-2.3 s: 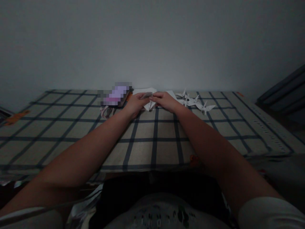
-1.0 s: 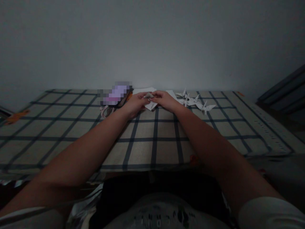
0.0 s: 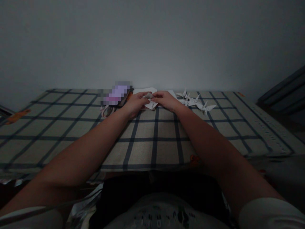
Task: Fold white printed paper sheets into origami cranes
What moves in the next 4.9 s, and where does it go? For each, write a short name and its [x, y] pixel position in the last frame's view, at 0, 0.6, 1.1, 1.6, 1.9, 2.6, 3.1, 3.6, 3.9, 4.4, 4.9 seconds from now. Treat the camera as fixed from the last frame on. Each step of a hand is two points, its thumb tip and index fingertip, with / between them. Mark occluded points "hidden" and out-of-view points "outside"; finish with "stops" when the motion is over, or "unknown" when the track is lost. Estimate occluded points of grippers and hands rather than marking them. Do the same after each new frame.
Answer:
left hand: [152, 102]/[154, 95] [153, 100]/[153, 96] [154, 103]/[154, 95] [154, 104]/[152, 90] [152, 97]/[150, 89] [151, 95]/[150, 95] [150, 94]/[148, 95] [151, 95]/[148, 97] [150, 94]/[148, 94] [150, 94]/[148, 95] [148, 91]/[146, 93]

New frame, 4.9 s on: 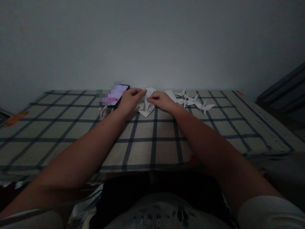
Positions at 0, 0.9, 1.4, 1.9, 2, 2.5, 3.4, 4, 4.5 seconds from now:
partly folded white printed paper: [146, 105] [150, 95] [151, 94] [149, 98] [149, 98] [151, 95] [152, 94] [151, 97] [149, 98]
left hand: [147, 91]/[145, 93] [143, 88]/[149, 90] [145, 90]/[150, 91] [144, 90]/[150, 89] [144, 90]/[150, 90] [143, 91]/[149, 91] [146, 90]/[151, 90] [150, 93]/[153, 94] [149, 95]/[149, 95]
right hand: [147, 100]/[148, 103] [150, 93]/[149, 94] [151, 91]/[152, 94] [148, 95]/[147, 95] [147, 94]/[147, 96] [150, 92]/[149, 93] [150, 89]/[151, 94] [149, 91]/[151, 95] [150, 93]/[149, 94]

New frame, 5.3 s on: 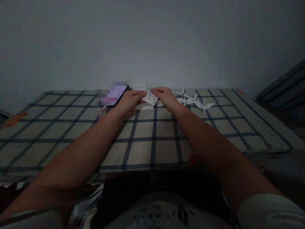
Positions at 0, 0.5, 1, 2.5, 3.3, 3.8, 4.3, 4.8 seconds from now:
partly folded white printed paper: [150, 96] [148, 97] [148, 97] [149, 101] [150, 101] [150, 102] [149, 102] [150, 99]
left hand: [148, 93]/[149, 95] [147, 93]/[146, 94] [147, 94]/[145, 94] [150, 97]/[147, 99] [151, 101]/[148, 102] [151, 100]/[149, 101] [152, 98]/[150, 100] [149, 95]/[149, 97]

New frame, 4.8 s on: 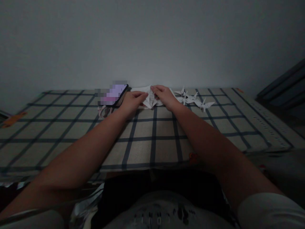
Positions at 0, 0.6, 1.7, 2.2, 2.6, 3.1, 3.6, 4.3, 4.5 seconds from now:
left hand: [149, 94]/[149, 96] [146, 92]/[147, 94] [148, 93]/[146, 89] [148, 95]/[146, 87] [149, 94]/[147, 87] [150, 97]/[147, 87] [150, 98]/[148, 87] [152, 99]/[148, 87] [153, 101]/[147, 86]
right hand: [150, 88]/[150, 92] [148, 92]/[151, 94] [148, 93]/[151, 94] [148, 93]/[150, 94] [150, 91]/[154, 92] [150, 91]/[155, 92] [150, 91]/[155, 92] stops

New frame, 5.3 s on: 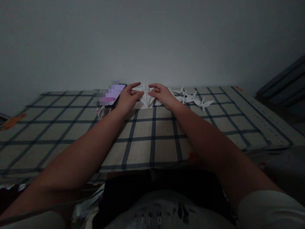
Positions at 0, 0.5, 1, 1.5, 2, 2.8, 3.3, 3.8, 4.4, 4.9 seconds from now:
partly folded white printed paper: [146, 95] [146, 96] [145, 94] [147, 95] [146, 94] [146, 95] [145, 86] [143, 93] stops
left hand: [144, 94]/[141, 84] [146, 93]/[144, 89] [142, 88]/[144, 93] [147, 93]/[145, 97] [147, 95]/[143, 88] [143, 93]/[142, 87] [146, 90]/[146, 89] [141, 90]/[144, 90] [141, 92]/[140, 86] [140, 88]/[143, 88]
right hand: [148, 93]/[148, 87] [147, 92]/[150, 95] [149, 90]/[150, 93] [148, 93]/[150, 94] [150, 95]/[150, 92] [150, 92]/[149, 86] [148, 90]/[147, 82] [148, 94]/[144, 85] [146, 99]/[142, 93] [147, 96]/[143, 91]

